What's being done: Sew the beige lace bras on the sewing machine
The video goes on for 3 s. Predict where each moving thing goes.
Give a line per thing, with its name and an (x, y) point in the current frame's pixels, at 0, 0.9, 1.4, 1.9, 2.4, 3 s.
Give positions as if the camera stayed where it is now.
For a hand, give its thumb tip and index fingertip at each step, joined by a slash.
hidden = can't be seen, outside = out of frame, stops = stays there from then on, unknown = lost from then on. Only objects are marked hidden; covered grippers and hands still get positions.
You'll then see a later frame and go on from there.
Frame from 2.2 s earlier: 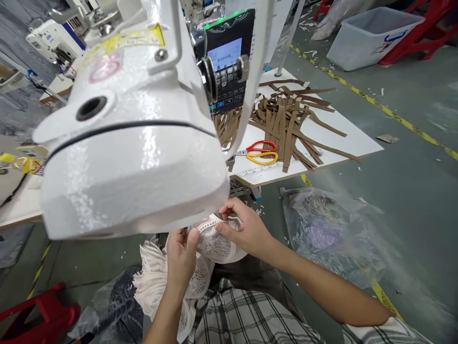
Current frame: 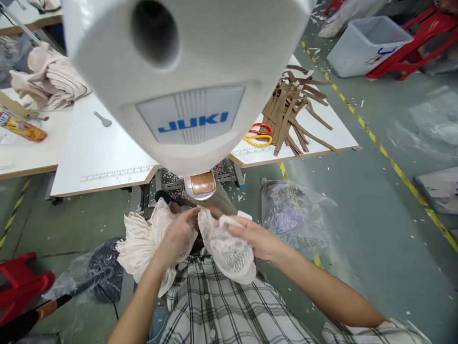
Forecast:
beige lace bra: (229, 250) (213, 209) (205, 207) (219, 193) stops
beige lace bra: hidden (162, 268) (154, 288) (247, 276) (248, 232) (238, 232)
brown fabric strip: hidden hidden hidden hidden (276, 100) (252, 145)
left hand: (199, 229)/(202, 209) (152, 259)/(144, 266) (142, 291)/(137, 303) (212, 228)/(212, 239) (234, 215)/(229, 228) (224, 209)/(224, 206)
right hand: (225, 228)/(211, 226) (225, 212)/(226, 195) (208, 215)/(207, 200) (248, 293)/(242, 273) (268, 101)/(269, 100) (257, 161)/(252, 164)

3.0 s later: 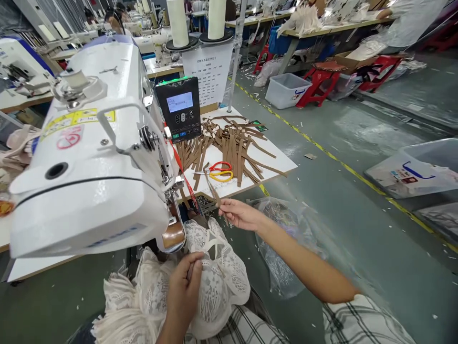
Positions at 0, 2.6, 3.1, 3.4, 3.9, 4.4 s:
beige lace bra: (216, 285) (177, 267) (178, 268) (182, 264) (184, 258) (182, 259)
left hand: (199, 260)/(202, 255) (167, 247)/(175, 238) (169, 248)/(175, 238) (169, 248)/(176, 237) (168, 249)/(176, 241) (163, 252)/(170, 243)

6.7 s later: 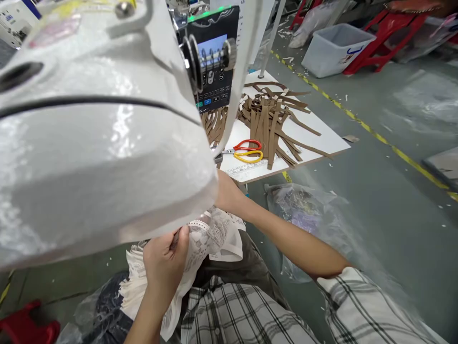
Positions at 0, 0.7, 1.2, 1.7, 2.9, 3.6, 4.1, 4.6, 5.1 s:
beige lace bra: (210, 237) (206, 242) (202, 242) (193, 270) (238, 282) (223, 280) (234, 305) (227, 295) (220, 288)
brown fabric strip: hidden hidden hidden hidden hidden (217, 177) (228, 226) (221, 238) (222, 253)
left hand: (184, 227)/(186, 221) (180, 230)/(184, 223) (177, 229)/(178, 224) (176, 255)/(177, 273) (227, 257)/(228, 260) (205, 252)/(204, 262) (228, 266)/(220, 258) (223, 264)/(218, 281) (216, 260)/(212, 280)
right hand: (196, 188)/(196, 189) (194, 188)/(191, 189) (192, 191)/(195, 195) (224, 335)/(211, 331) (237, 240)/(242, 244) (220, 179)/(219, 183) (233, 222)/(229, 228) (222, 228)/(214, 237) (221, 270)/(214, 272)

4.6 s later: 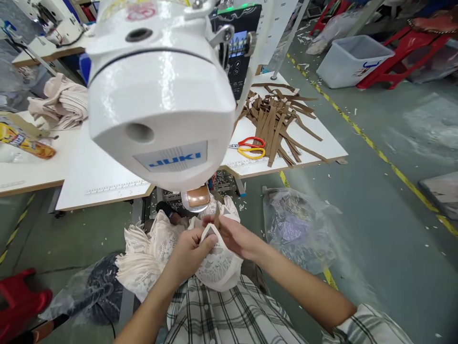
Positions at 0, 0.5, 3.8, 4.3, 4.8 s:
beige lace bra: (217, 260) (211, 253) (206, 226) (205, 221) (203, 221)
brown fabric strip: (217, 215) (217, 224) hidden hidden hidden
left hand: (216, 235)/(210, 250) (211, 232)/(205, 248) (193, 204)/(200, 198) (189, 206)/(195, 200) (185, 205)/(191, 201)
right hand: (219, 207)/(210, 214) (214, 236)/(208, 239) unknown

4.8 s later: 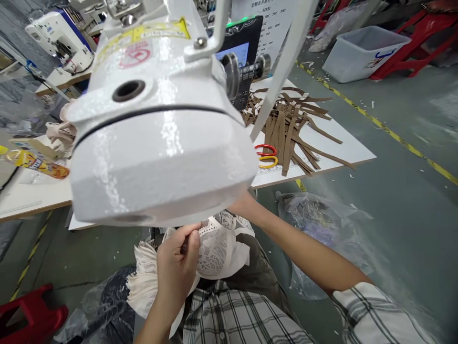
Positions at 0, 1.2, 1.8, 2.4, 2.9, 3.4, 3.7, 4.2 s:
beige lace bra: (218, 249) (219, 240) (219, 241) (224, 237) (221, 239) (217, 240) (216, 240) (261, 278)
left hand: (196, 232)/(202, 225) (200, 228)/(204, 218) (200, 228)/(205, 216) (200, 227)/(202, 217) (195, 226)/(197, 219) (188, 222)/(188, 231) (188, 220)/(185, 228) (232, 268)/(220, 244)

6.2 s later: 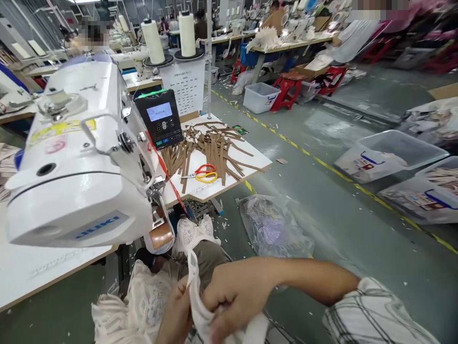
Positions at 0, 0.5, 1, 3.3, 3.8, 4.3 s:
beige lace bra: (212, 313) (216, 265) (208, 281) (169, 270) (171, 269) (172, 266)
brown fabric strip: hidden (223, 163) (227, 154) hidden hidden hidden
left hand: (193, 272)/(200, 283) (193, 259)/(197, 262) (183, 272)/(184, 257) (158, 247)/(166, 237) stops
right hand: outside/(231, 334) (221, 154)/(223, 153) (229, 145)/(228, 152) unknown

